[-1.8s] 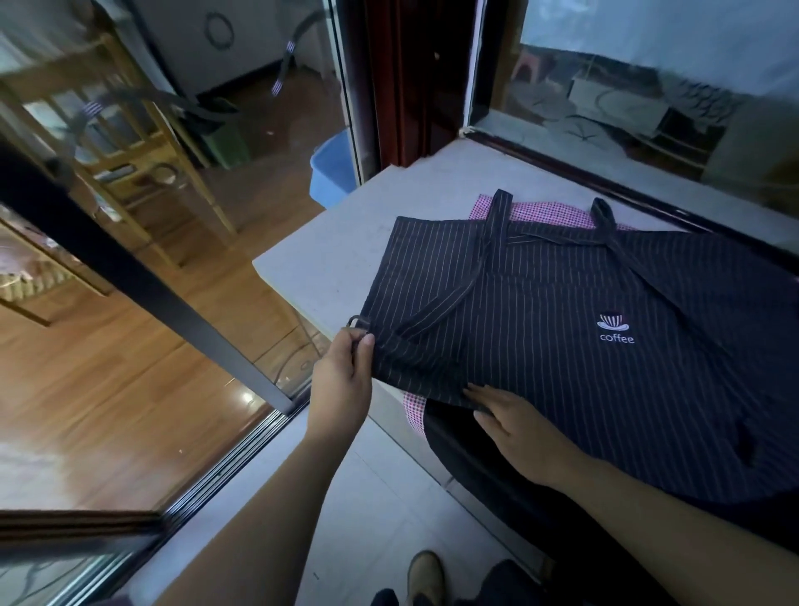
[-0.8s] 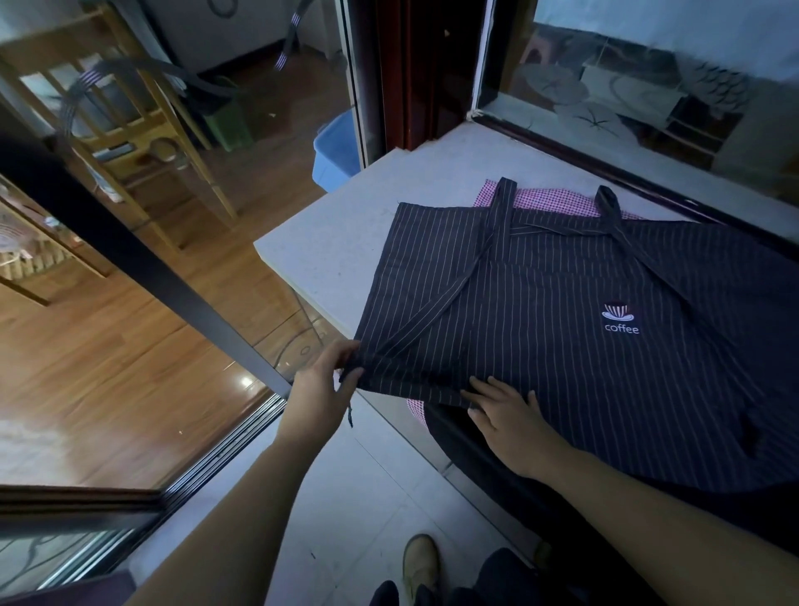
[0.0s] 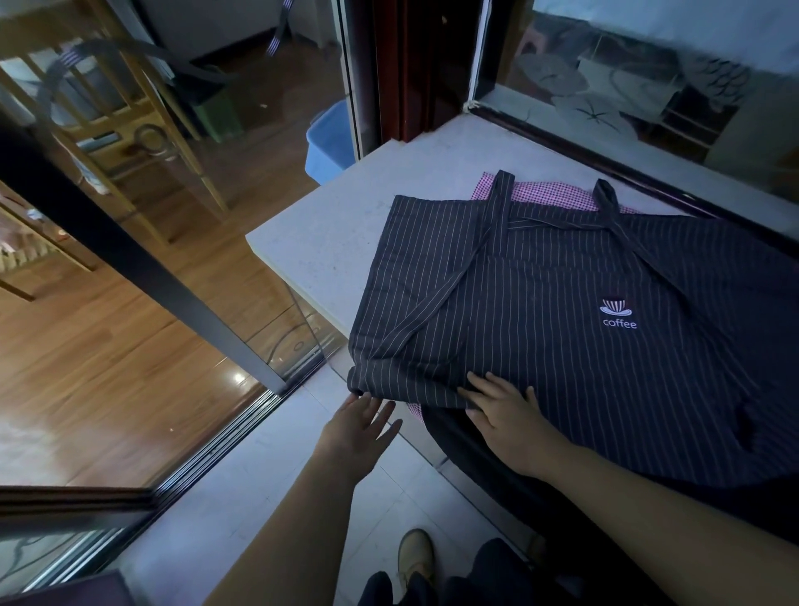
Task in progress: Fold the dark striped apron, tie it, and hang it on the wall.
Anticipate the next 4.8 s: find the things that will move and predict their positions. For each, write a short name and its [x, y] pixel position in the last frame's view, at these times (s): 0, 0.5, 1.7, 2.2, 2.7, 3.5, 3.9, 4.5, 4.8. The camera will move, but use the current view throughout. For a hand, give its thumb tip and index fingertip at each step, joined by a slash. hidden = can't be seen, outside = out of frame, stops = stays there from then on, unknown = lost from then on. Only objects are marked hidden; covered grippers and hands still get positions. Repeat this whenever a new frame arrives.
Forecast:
dark striped apron: [569, 331] [568, 330] [563, 329] [570, 330] [567, 332] [594, 343] [582, 340] [567, 309] [571, 296]
left hand: [371, 395]/[376, 391] [345, 369]/[347, 355] [314, 313]/[319, 302] [560, 399]/[567, 385] [603, 435]/[598, 377] [681, 472]/[631, 396] [565, 315]/[556, 285] [558, 250]/[558, 233] [536, 225]/[537, 216]
right hand: [467, 403]/[456, 382] [467, 402]/[457, 383] [454, 410]/[451, 384] [656, 411]/[649, 393] [778, 405]/[789, 409] outside [660, 306]/[646, 298] [642, 236]/[645, 221] [602, 233]/[620, 221]

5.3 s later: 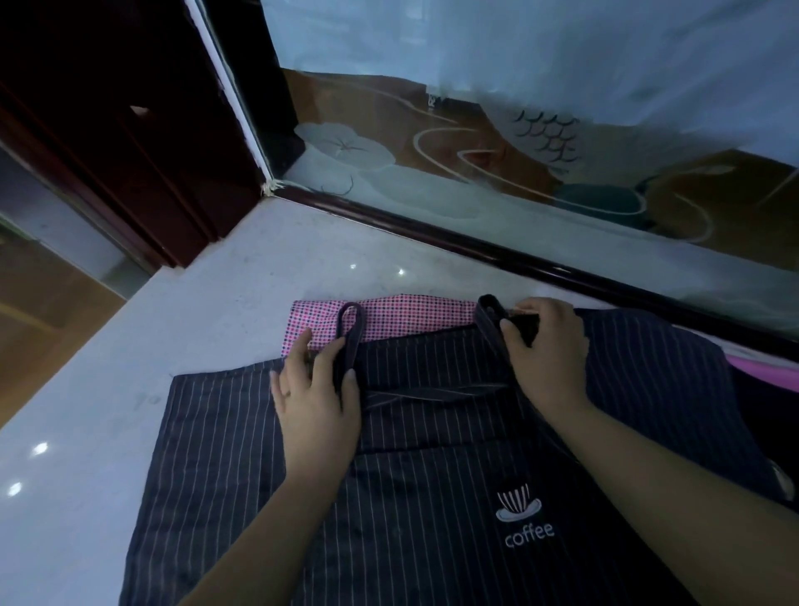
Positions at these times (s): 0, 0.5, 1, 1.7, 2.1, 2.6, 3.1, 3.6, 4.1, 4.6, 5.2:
dark striped apron: [439, 494] [441, 505] [463, 587] [468, 563] [483, 577] outside outside outside outside outside [488, 599]
left hand: [347, 369]/[340, 343] [397, 434]/[390, 394] outside outside outside outside outside/[159, 588] outside/[444, 599] outside/[449, 568] [439, 588]/[415, 517] outside/[483, 533]
right hand: [503, 318]/[513, 305] [483, 382]/[470, 342] outside outside outside outside [738, 577]/[741, 581] [721, 564]/[749, 531] [765, 539]/outside outside outside/[601, 535]

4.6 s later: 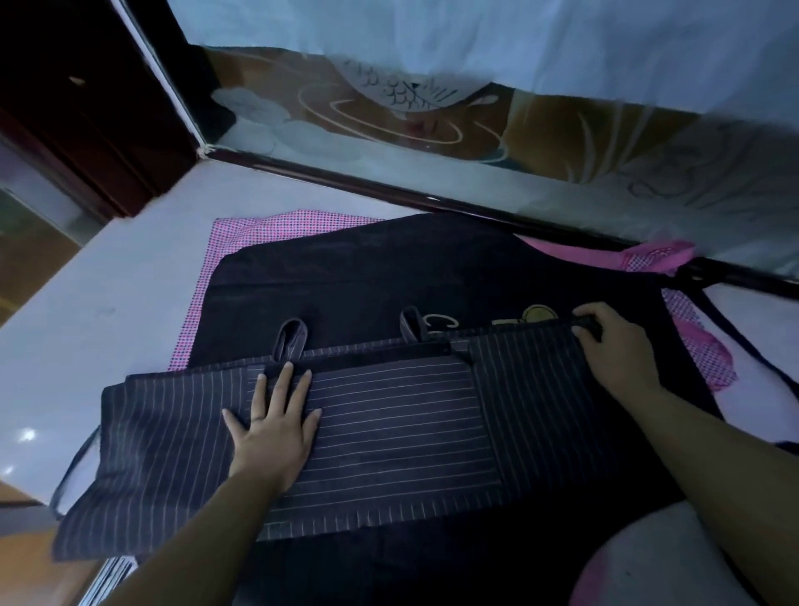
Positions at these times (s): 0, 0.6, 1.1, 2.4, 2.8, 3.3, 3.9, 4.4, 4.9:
dark striped apron: [368, 435] [368, 431] [368, 431] [371, 418] [367, 454] [365, 436] [371, 426] [372, 428] [361, 432]
left hand: [316, 405]/[302, 365] [365, 411]/[357, 379] [269, 385]/[240, 353] [197, 518]/[230, 464] [197, 470]/[202, 475] [180, 436]/[184, 435] [158, 423]/[138, 435] [343, 475]/[345, 426] [343, 477]/[343, 416]
right hand: [576, 326]/[575, 312] [439, 408]/[437, 369] [514, 335]/[526, 300] [469, 466]/[442, 420] [463, 427]/[467, 436] [439, 392]/[456, 403] [444, 374]/[460, 389] [454, 370]/[481, 381] [494, 348]/[534, 381]

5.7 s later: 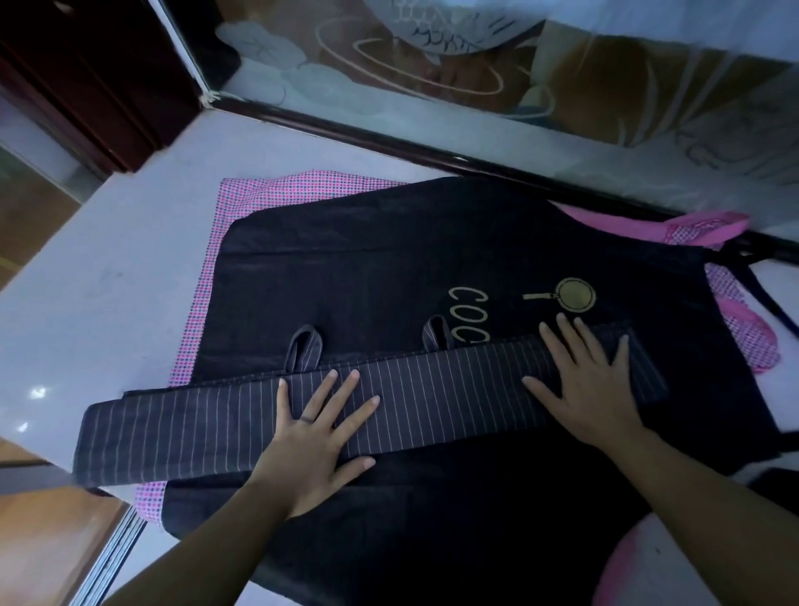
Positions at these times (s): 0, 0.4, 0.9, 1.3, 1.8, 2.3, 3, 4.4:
dark striped apron: [381, 402] [381, 402] [382, 401] [376, 389] [380, 377] [379, 377] [383, 378] [398, 117]
left hand: [371, 448]/[370, 388] [373, 448]/[371, 392] [275, 469]/[314, 412] [212, 405]/[209, 418] [170, 366]/[171, 354] [375, 419]/[377, 363] [379, 411]/[372, 365] outside
right hand: [526, 375]/[544, 332] [434, 468]/[415, 410] [437, 421]/[407, 404] [417, 378]/[442, 396] [412, 357]/[437, 366] [405, 358]/[434, 369] [533, 304]/[559, 334] outside

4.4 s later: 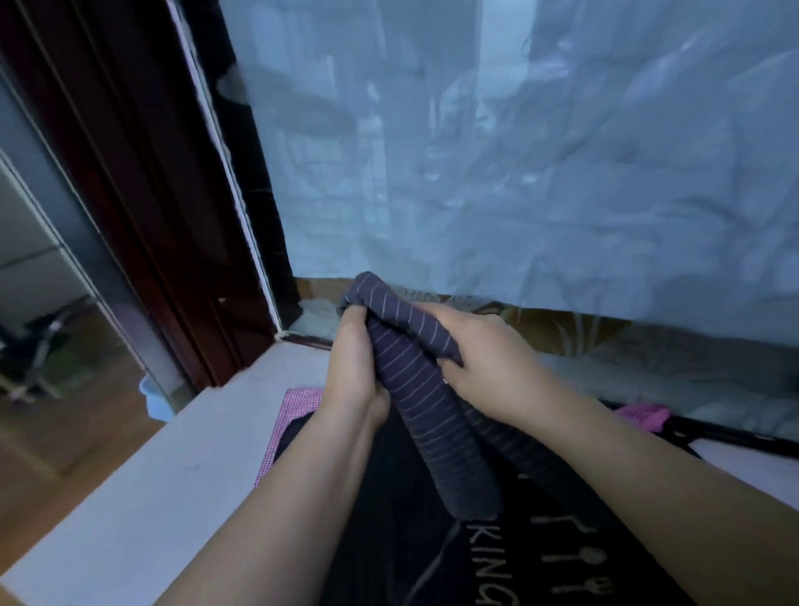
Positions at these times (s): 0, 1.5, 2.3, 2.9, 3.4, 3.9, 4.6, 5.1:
dark striped apron: [424, 381] outside outside outside outside hidden outside outside
left hand: [375, 296]/[414, 308] outside/[56, 475] outside unknown
right hand: [438, 347]/[399, 291] outside outside unknown

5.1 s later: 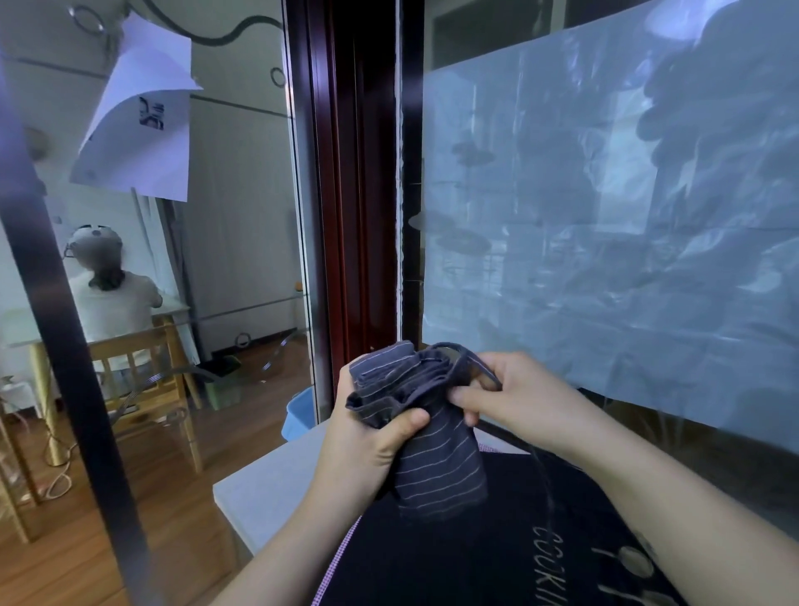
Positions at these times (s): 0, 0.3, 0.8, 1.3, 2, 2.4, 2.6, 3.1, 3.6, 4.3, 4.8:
dark striped apron: [427, 427] [423, 411] [432, 423] [433, 433] [406, 392] [425, 345] [445, 359] [434, 379] [400, 356] [414, 389] [457, 482]
left hand: [432, 413]/[396, 357] [441, 406]/[393, 342] [447, 412]/[402, 354] [458, 417]/[418, 352] [370, 326]/[396, 340] [393, 323]/[392, 325] [411, 380]/[406, 349] [442, 406]/[444, 371] [406, 370]/[404, 376] [418, 409]/[414, 406] [454, 501]/[441, 451]
right hand: [444, 387]/[445, 395] [435, 377]/[434, 367] [437, 354]/[439, 357] [424, 377]/[405, 364] [431, 423]/[413, 418] [445, 366]/[472, 390] [478, 363]/[465, 363] [458, 361]/[441, 362] [433, 397]/[453, 424] [426, 403]/[439, 416] [433, 398]/[458, 403]

